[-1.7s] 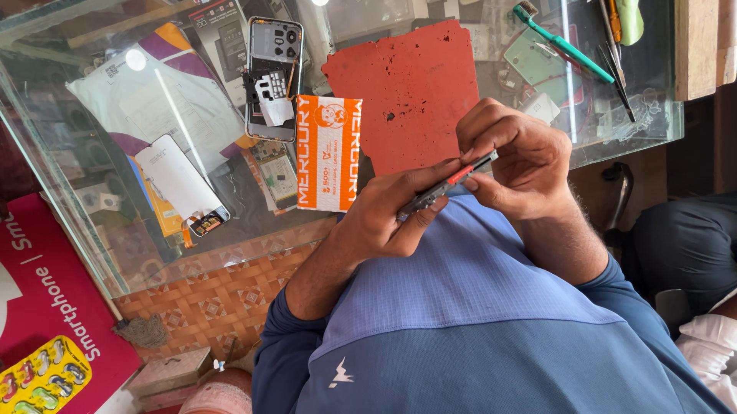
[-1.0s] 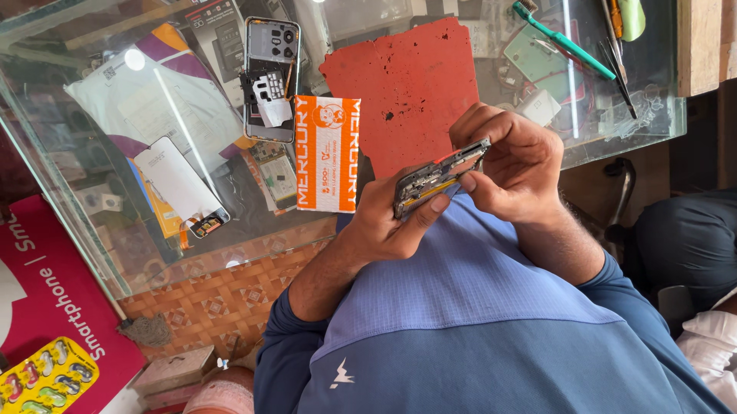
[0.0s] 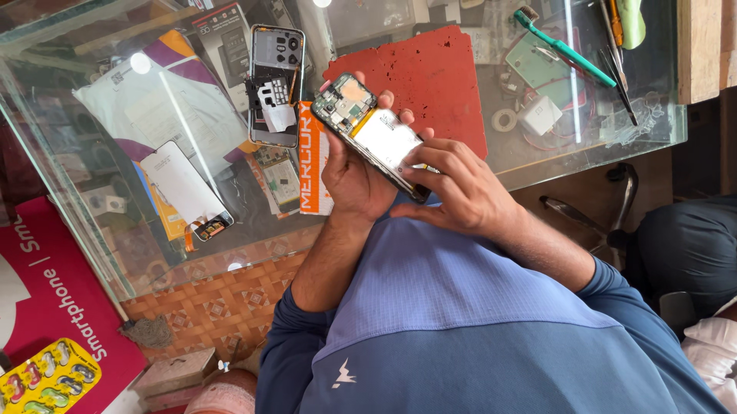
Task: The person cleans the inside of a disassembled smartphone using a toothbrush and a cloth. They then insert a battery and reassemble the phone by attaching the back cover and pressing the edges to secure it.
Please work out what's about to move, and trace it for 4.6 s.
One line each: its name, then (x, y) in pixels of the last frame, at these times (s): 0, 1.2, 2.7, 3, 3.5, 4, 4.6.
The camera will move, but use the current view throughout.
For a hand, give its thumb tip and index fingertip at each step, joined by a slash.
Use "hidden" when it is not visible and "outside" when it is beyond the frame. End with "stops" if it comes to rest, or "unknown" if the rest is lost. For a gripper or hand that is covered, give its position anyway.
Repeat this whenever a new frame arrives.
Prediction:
black vivo smartphone with printed screen film: (374, 136) (404, 127) (407, 137) stops
left hand: (322, 131)/(358, 80) (398, 101)/(395, 96) (407, 110)/(403, 107) stops
right hand: (395, 214)/(407, 167) (429, 127)/(427, 132) (431, 137)/(430, 140) stops

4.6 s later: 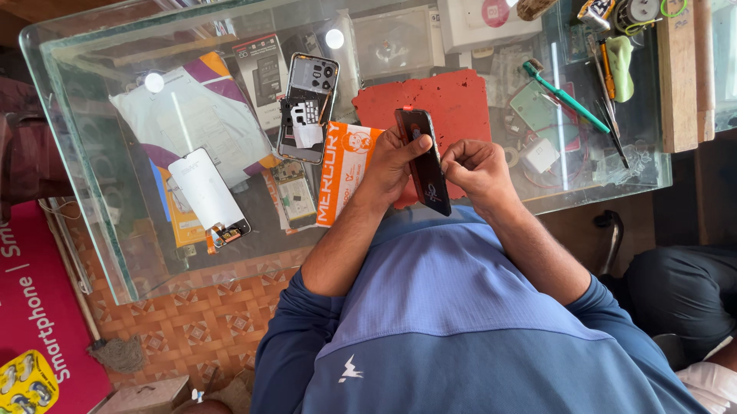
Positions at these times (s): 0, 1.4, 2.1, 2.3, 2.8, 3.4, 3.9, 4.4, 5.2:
black vivo smartphone with printed screen film: (424, 161) (422, 153) (427, 119) (415, 120) (416, 120) (416, 132) (416, 132) (418, 121) (385, 141)
left hand: (428, 139)/(424, 138) (419, 129)/(418, 125) (371, 85)/(428, 82) (366, 73)/(437, 70) (369, 79)/(433, 79) (417, 101)/(424, 87) (414, 105)/(423, 84) (399, 94)/(415, 83) (360, 94)/(399, 106)
right hand: (445, 165)/(445, 169) (442, 162)/(441, 156) (435, 137)/(436, 121) (427, 135)/(432, 114) (424, 141)/(432, 118) (423, 151)/(432, 131) (422, 152)/(428, 132) (428, 148)/(433, 124) (426, 167)/(422, 125)

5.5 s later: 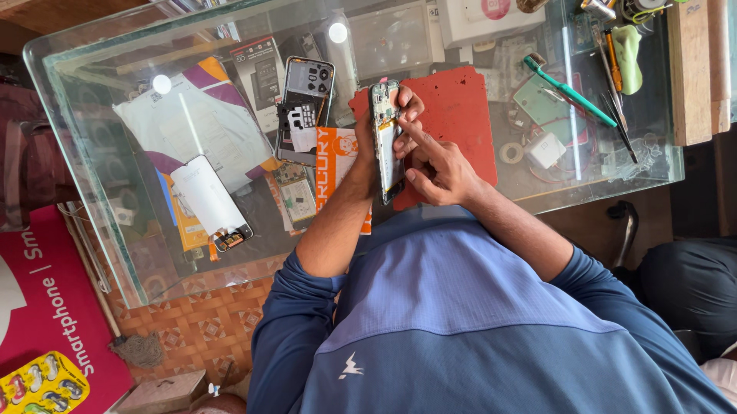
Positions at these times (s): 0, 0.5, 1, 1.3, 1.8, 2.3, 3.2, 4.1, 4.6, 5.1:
black vivo smartphone with printed screen film: (386, 140) (392, 141) (410, 118) (419, 113) (420, 117) (417, 118) (412, 122) stops
left hand: (381, 93)/(400, 105) (388, 90)/(406, 105) (383, 75)/(396, 79) (353, 78)/(408, 66) (377, 75)/(440, 73) (370, 79)/(433, 74) (411, 94)/(429, 86) (373, 82)/(427, 82) (368, 82)/(425, 81) (366, 77)/(425, 78)
right hand: (414, 172)/(404, 117) (413, 169)/(409, 112) (420, 144)/(426, 99) (426, 135)/(427, 107) (428, 136)/(428, 110) (426, 137)/(423, 109) (422, 141)/(420, 114) stops

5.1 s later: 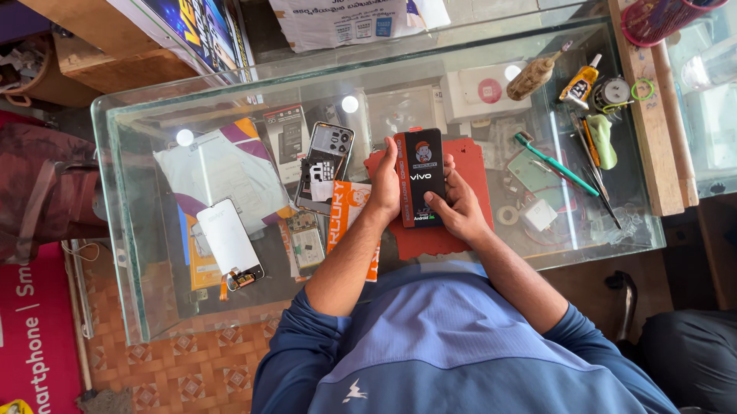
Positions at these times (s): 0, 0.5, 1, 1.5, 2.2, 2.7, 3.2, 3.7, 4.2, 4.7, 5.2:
left hand: (384, 138)/(434, 141) (386, 136)/(436, 140) (388, 136)/(436, 142) (389, 136)/(439, 142) (388, 136)/(437, 141) (385, 137)/(434, 139) (407, 140)/(429, 147) (406, 144)/(410, 130) (400, 144)/(411, 132) (398, 140)/(411, 133) (383, 140)/(410, 137)

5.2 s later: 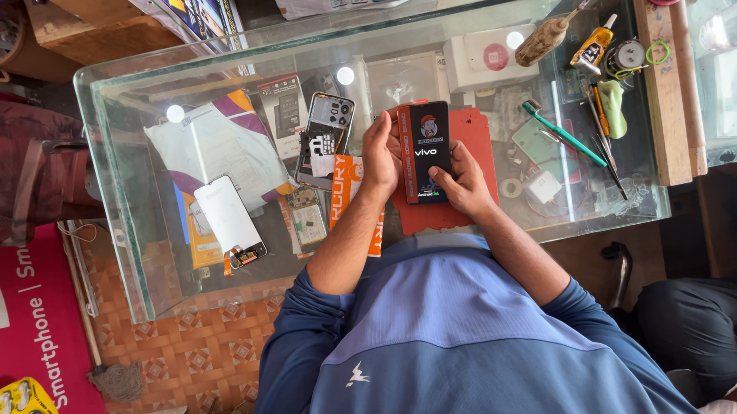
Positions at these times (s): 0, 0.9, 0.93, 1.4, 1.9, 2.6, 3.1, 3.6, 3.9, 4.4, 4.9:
black vivo smartphone with printed screen film: (425, 152) (424, 152) (424, 152) (423, 152) (421, 150) (421, 146) (421, 149) (432, 153) (425, 148) (410, 134) (414, 135)
left hand: (383, 112)/(411, 109) (402, 118)/(436, 128) (402, 118)/(436, 128) (426, 132)/(437, 129) (426, 133)/(437, 129) (384, 115)/(439, 114) (387, 117)/(439, 117) (404, 122)/(448, 131) (396, 122)/(429, 118) (375, 110)/(425, 104) (379, 111)/(421, 102)
right hand: (433, 169)/(433, 148) (431, 168)/(431, 147) (431, 168)/(431, 147) (431, 169)/(431, 147) (430, 168)/(430, 144) (434, 161)/(432, 141) (468, 135)/(474, 116) (442, 109)/(440, 102) (436, 135)/(433, 127) (434, 203)/(435, 203) (422, 207)/(419, 172)

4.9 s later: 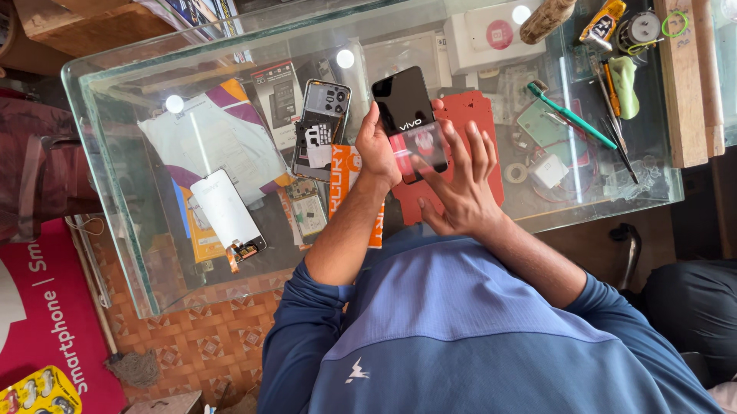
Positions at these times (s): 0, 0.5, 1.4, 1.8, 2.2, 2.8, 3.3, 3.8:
black vivo smartphone with printed screen film: (410, 124) (414, 127) (414, 128) (412, 127) (420, 135) (425, 137) stops
left hand: (373, 100)/(417, 89) (378, 101)/(417, 95) (377, 104)/(419, 90) (376, 103)/(421, 93) (389, 107)/(428, 100) (395, 108)/(431, 101) (394, 109)/(428, 98) (399, 110)/(435, 106)
right hand: (419, 199)/(415, 162) (426, 175)/(417, 136) (433, 162)/(429, 125) (437, 161)/(438, 122) (435, 146)/(434, 103) (444, 136)/(442, 93) (434, 143)/(431, 98) (447, 136)/(443, 97)

